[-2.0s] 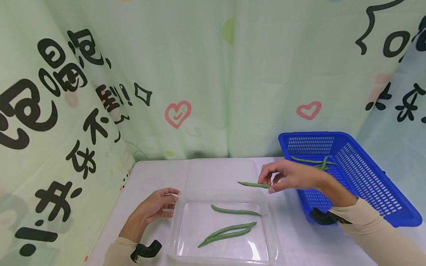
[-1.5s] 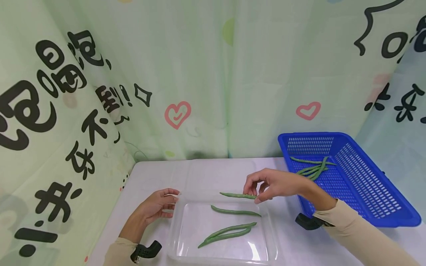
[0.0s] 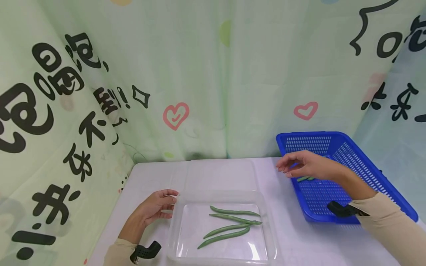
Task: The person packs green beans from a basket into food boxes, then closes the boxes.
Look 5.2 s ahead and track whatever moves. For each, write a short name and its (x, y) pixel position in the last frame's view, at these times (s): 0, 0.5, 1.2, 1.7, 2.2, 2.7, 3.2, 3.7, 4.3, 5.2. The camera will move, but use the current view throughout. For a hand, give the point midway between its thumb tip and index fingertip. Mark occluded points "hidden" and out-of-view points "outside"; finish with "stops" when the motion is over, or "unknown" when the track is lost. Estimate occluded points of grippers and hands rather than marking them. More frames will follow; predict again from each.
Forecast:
green bean: (316, 173) (316, 173) (316, 173) (316, 173) (316, 173) (316, 173) (316, 172) (317, 174) (320, 176) (321, 180)
right hand: (286, 171) (299, 165) (307, 165) (310, 165) (315, 165) (314, 167) (317, 164) (319, 166) (326, 171) (328, 176)

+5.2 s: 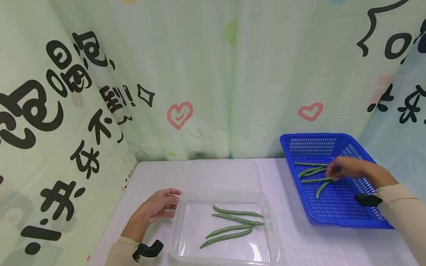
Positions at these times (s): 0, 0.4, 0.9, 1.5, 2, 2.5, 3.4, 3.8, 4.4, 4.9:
green bean: (322, 180) (321, 170) (315, 155) (299, 155) (278, 164) (259, 174) (238, 191) (231, 210) stops
right hand: (332, 178) (334, 171) (328, 161) (310, 159) (292, 170) (277, 179) (259, 195) (257, 198) (286, 182) (302, 172)

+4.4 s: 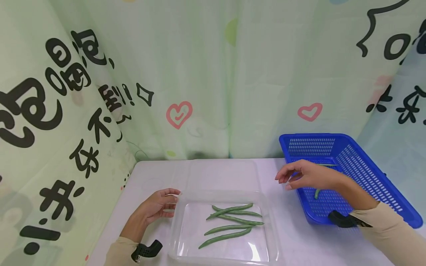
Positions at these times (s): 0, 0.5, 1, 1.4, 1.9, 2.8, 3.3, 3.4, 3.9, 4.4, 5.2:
green bean: (319, 190) (319, 190) (319, 190) (319, 190) (319, 190) (325, 183) (325, 181) (325, 179) (324, 174) (321, 168) (298, 169)
right hand: (285, 182) (300, 172) (316, 170) (321, 172) (323, 175) (326, 181) (326, 182) (327, 180) (328, 174) (324, 169) (303, 170)

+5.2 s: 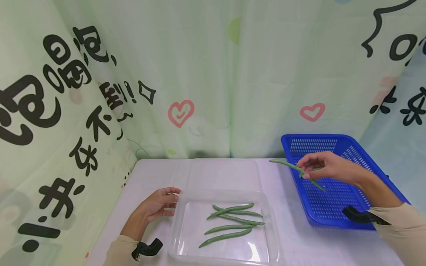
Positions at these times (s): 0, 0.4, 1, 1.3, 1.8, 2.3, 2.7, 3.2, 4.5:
green bean: (300, 170) (284, 175) (264, 184) (255, 194) (238, 213) (232, 223) stops
right hand: (305, 171) (290, 176) (270, 186) (260, 194) (247, 206) (267, 189) (285, 174) (301, 160) (314, 156)

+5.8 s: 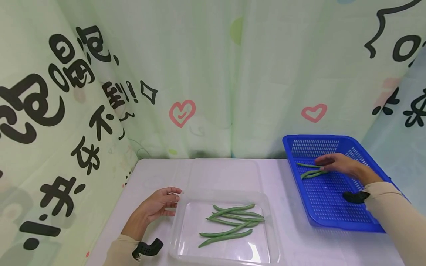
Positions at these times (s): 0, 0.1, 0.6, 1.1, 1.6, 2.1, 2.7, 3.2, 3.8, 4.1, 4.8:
green bean: (317, 166) (317, 166) (318, 167) (321, 170) (319, 166) (321, 161) (311, 161) (295, 162) (272, 177) (261, 186) (231, 240)
right hand: (321, 165) (322, 164) (326, 166) (327, 169) (326, 166) (327, 163) (315, 162) (301, 164) (280, 178) (268, 187) (259, 192)

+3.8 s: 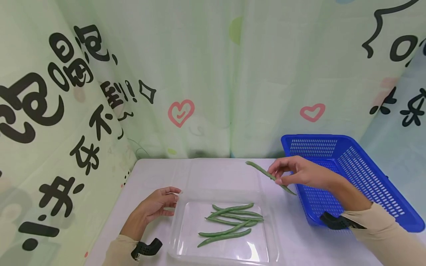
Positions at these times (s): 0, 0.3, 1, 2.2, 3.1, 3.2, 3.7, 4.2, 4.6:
green bean: (271, 177) (260, 185) (230, 239) stops
right hand: (278, 178) (267, 186) (257, 192) (306, 158) (306, 164) (305, 164) (308, 166) (312, 169) (314, 171)

